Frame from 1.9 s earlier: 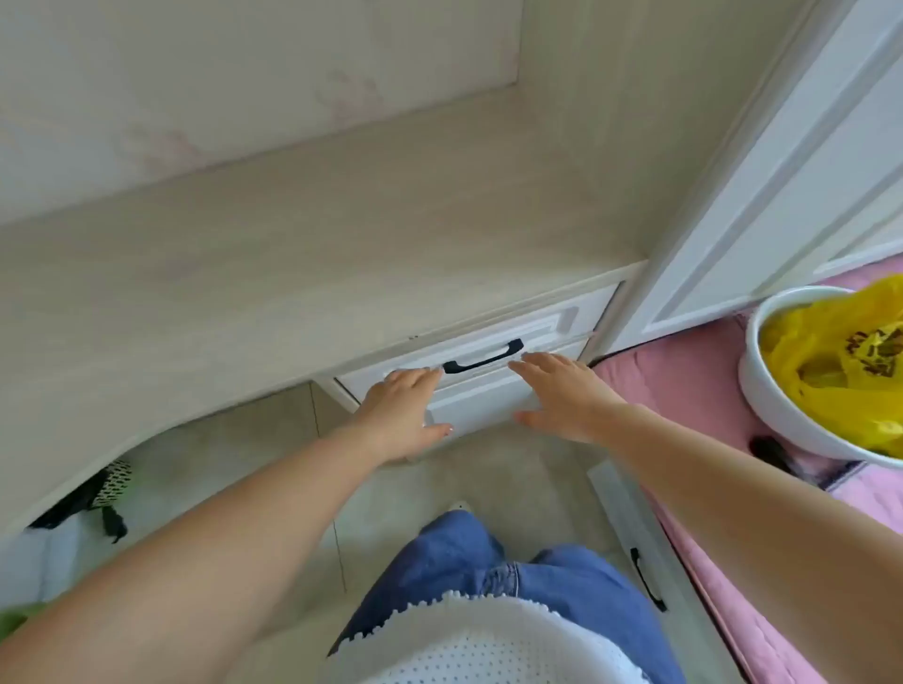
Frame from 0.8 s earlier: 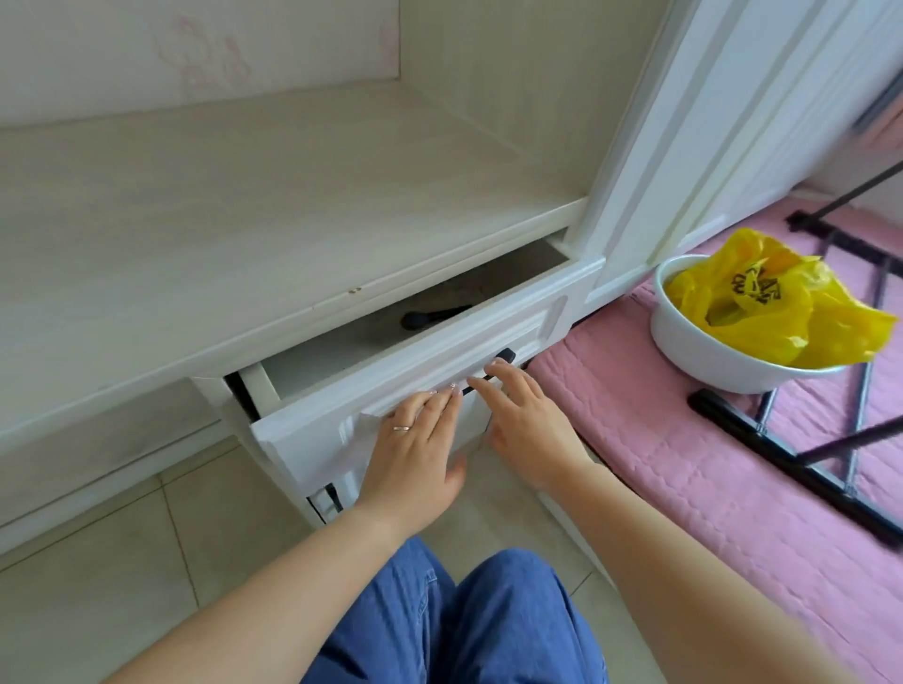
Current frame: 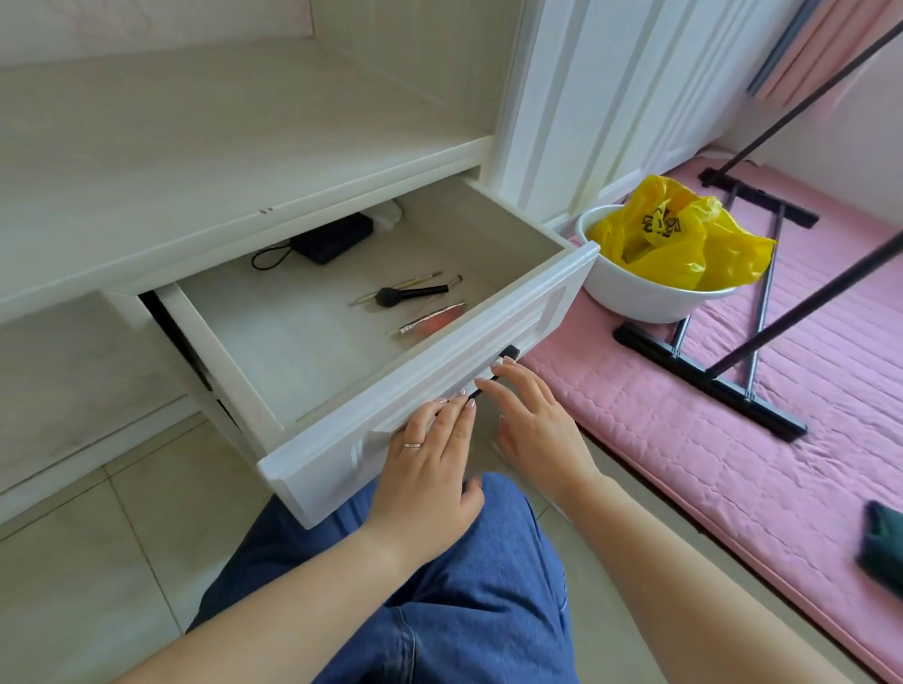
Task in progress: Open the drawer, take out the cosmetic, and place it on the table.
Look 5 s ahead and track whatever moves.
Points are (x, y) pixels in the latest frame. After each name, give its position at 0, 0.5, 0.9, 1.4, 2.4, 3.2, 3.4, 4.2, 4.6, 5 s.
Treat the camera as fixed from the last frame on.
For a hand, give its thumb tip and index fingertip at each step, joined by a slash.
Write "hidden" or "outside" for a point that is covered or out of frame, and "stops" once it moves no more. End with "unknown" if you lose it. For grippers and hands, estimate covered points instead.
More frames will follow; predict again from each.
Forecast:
white drawer with black handle: (402, 353) (398, 341) (398, 341) (408, 355) (415, 376) stops
light blue cosmetic bottle: hidden hidden hidden hidden (407, 415) (398, 383) (358, 345) outside outside outside
pink lip gloss tube: (439, 323) (439, 323) (439, 323) (439, 323) (459, 335) (459, 306) (435, 263) outside outside outside
left hand: (475, 477)/(462, 410) (495, 428)/(513, 380) (432, 394)/(448, 343) (469, 437)/(485, 378) (413, 440)/(403, 395) (404, 402)/(394, 378) (386, 342)/(379, 318) outside outside outside
right hand: (509, 428)/(485, 382) (521, 406)/(513, 350) (488, 391)/(472, 338) (527, 409)/(502, 366) (473, 355)/(455, 342) (468, 331)/(464, 326) (449, 284)/(438, 275) outside outside outside

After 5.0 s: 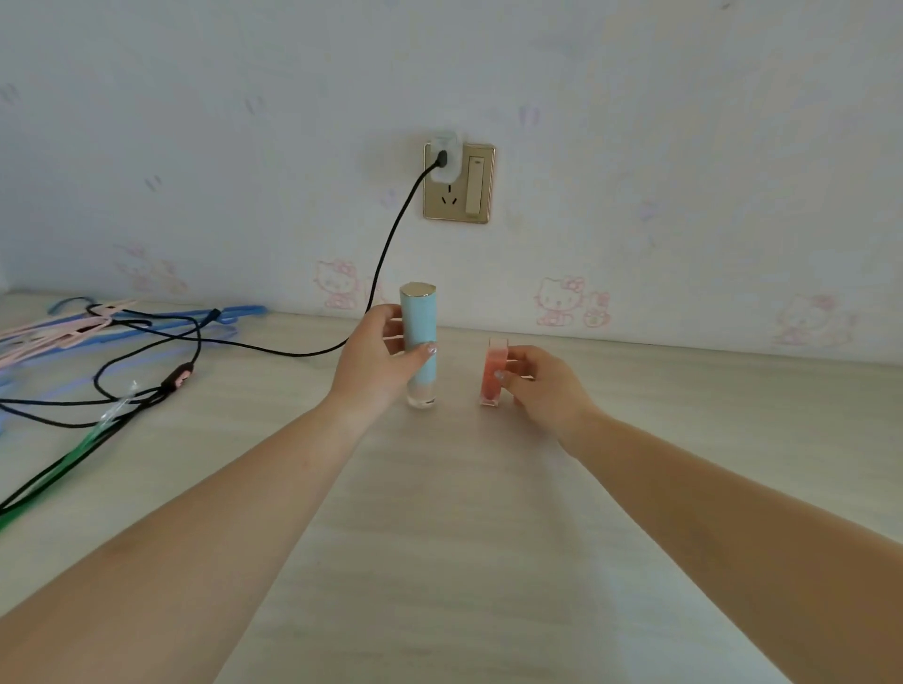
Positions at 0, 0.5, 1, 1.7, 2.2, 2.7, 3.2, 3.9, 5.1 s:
left hand: (432, 345)/(412, 315) (431, 345)/(399, 304) (647, 459)/(629, 392) unknown
right hand: (497, 372)/(493, 355) (492, 385)/(493, 347) (681, 446)/(691, 400) unknown

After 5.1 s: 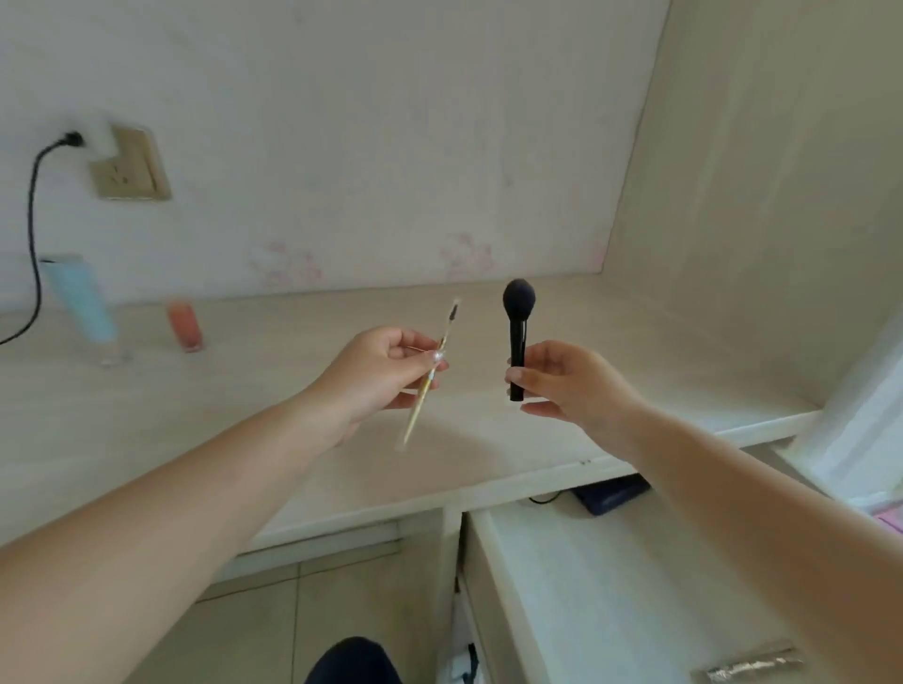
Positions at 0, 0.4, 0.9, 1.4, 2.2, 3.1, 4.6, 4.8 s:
thin yellow eyebrow brush: (430, 374) (256, 353) (246, 346) (255, 329) (243, 346) stops
black powder brush: (518, 336) (335, 342) (300, 328) stops
slim pale pink eyeshadow brush: hidden hidden hidden hidden hidden hidden (688, 555) (670, 535)
silver cosmetic pen: (752, 664) hidden hidden hidden hidden (750, 657) (727, 591) (734, 555)
left hand: (439, 352)/(439, 348) (260, 359)/(270, 343) (251, 334)/(261, 328) (250, 327)/(267, 329) (473, 348)/(494, 322) (737, 625)/(736, 599) (680, 586)/(678, 575) (675, 555)/(681, 545)
right hand: (506, 373)/(512, 364) (327, 359)/(329, 355) (281, 335)/(278, 330) (274, 344)/(282, 344) (487, 371)/(484, 343) (811, 649)/(772, 619) (770, 626)/(754, 614) (749, 592)/(749, 588)

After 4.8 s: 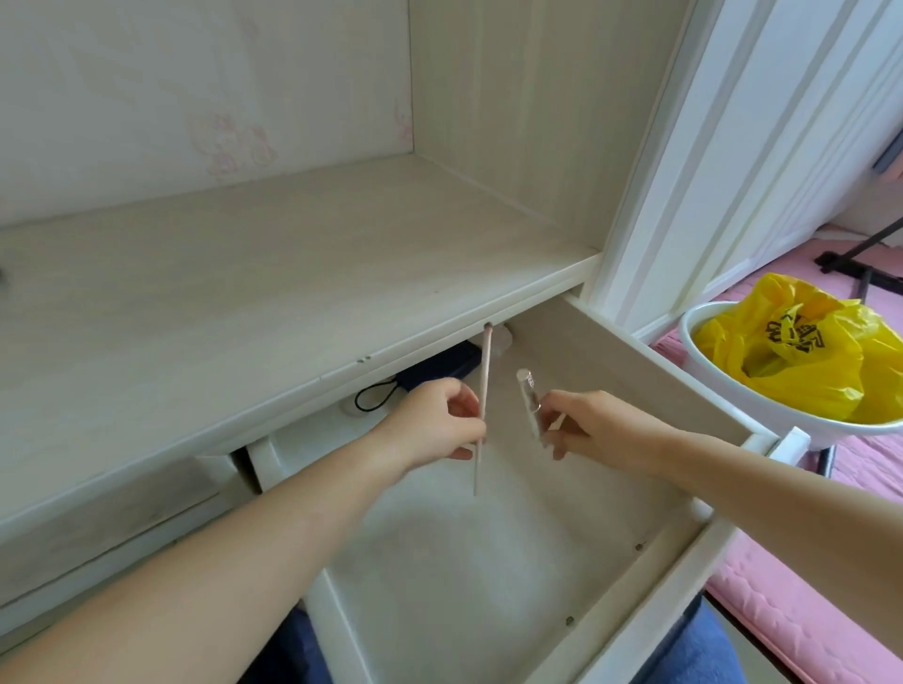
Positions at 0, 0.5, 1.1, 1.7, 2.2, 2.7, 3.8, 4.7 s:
white drawer with black handle: (501, 522) (501, 522) (501, 522) (501, 522) (501, 522) (501, 522) (515, 528) (479, 468)
slim pale pink eyeshadow brush: (481, 406) (337, 312) (77, 310) (96, 279) (101, 284) (77, 263) stops
silver cosmetic pen: (533, 408) (403, 274) (154, 253) (123, 252) (137, 254) stops
left hand: (478, 425)/(483, 414) (322, 327)/(322, 317) (40, 320)/(47, 306) (75, 268)/(87, 264) (86, 270)/(96, 268) (49, 255)/(57, 237) (712, 681)/(691, 539) (574, 558)/(616, 490)
right hand: (546, 436)/(542, 433) (391, 322)/(395, 327) (146, 280)/(150, 290) (116, 254)/(128, 258) (120, 254)/(141, 249) (160, 283)/(150, 261) (692, 599)/(666, 523) (608, 507)/(597, 443)

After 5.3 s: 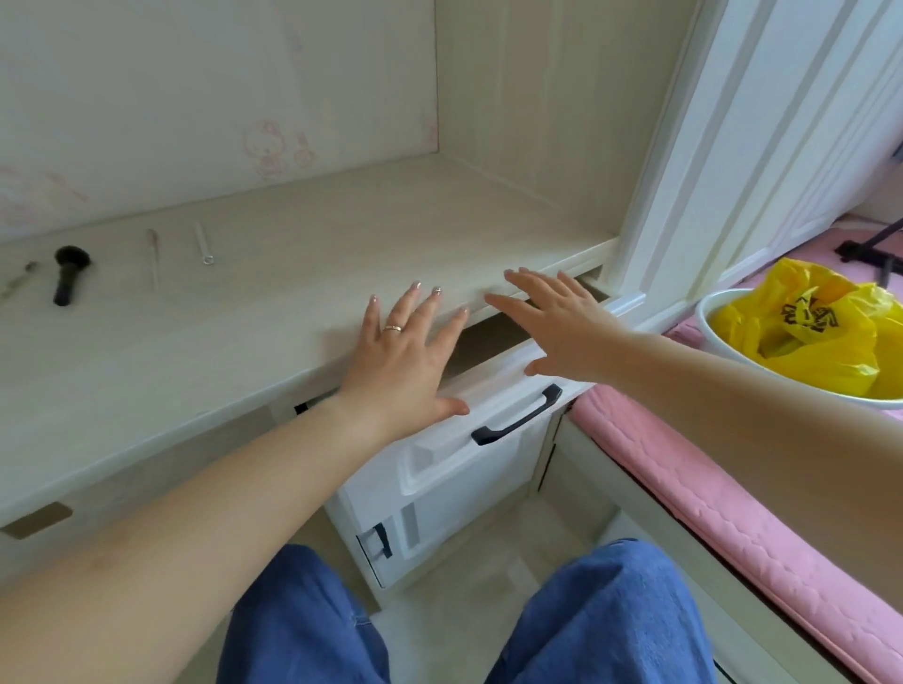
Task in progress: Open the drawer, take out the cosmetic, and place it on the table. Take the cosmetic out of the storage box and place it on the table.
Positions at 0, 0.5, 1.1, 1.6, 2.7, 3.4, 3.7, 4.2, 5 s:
white drawer with black handle: (487, 395) (464, 372) (453, 371) stops
left hand: (473, 399)/(463, 294) (412, 371)/(376, 280) (388, 359)/(375, 283) (393, 335)/(361, 263) outside unknown
right hand: (523, 366)/(487, 284) (486, 342)/(451, 268) (485, 343)/(461, 283) (433, 330)/(439, 256) outside unknown

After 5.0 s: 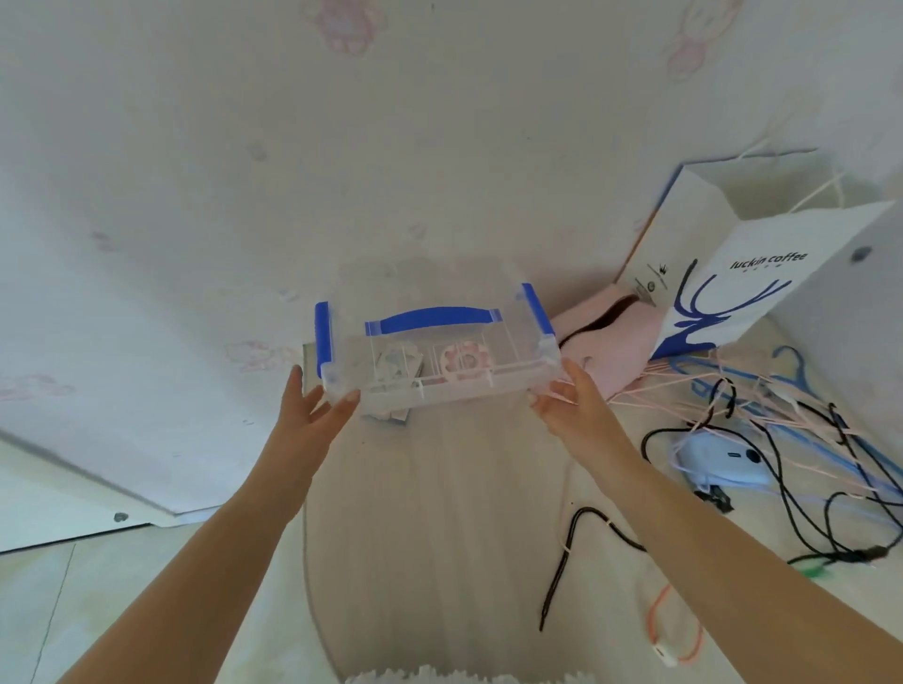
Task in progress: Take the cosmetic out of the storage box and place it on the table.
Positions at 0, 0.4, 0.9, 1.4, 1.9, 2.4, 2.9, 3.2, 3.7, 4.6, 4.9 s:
clear storage box with blue handle: (435, 343) (434, 336) (436, 375) (607, 501) outside outside hidden hidden hidden hidden hidden
left hand: (359, 387)/(313, 355) (372, 355)/(346, 324) (354, 401)/(335, 353) (501, 538)/(472, 432) outside outside outside unknown
right hand: (525, 391)/(555, 354) (519, 341)/(531, 319) (532, 401)/(539, 365) (723, 581)/(735, 524) outside outside unknown

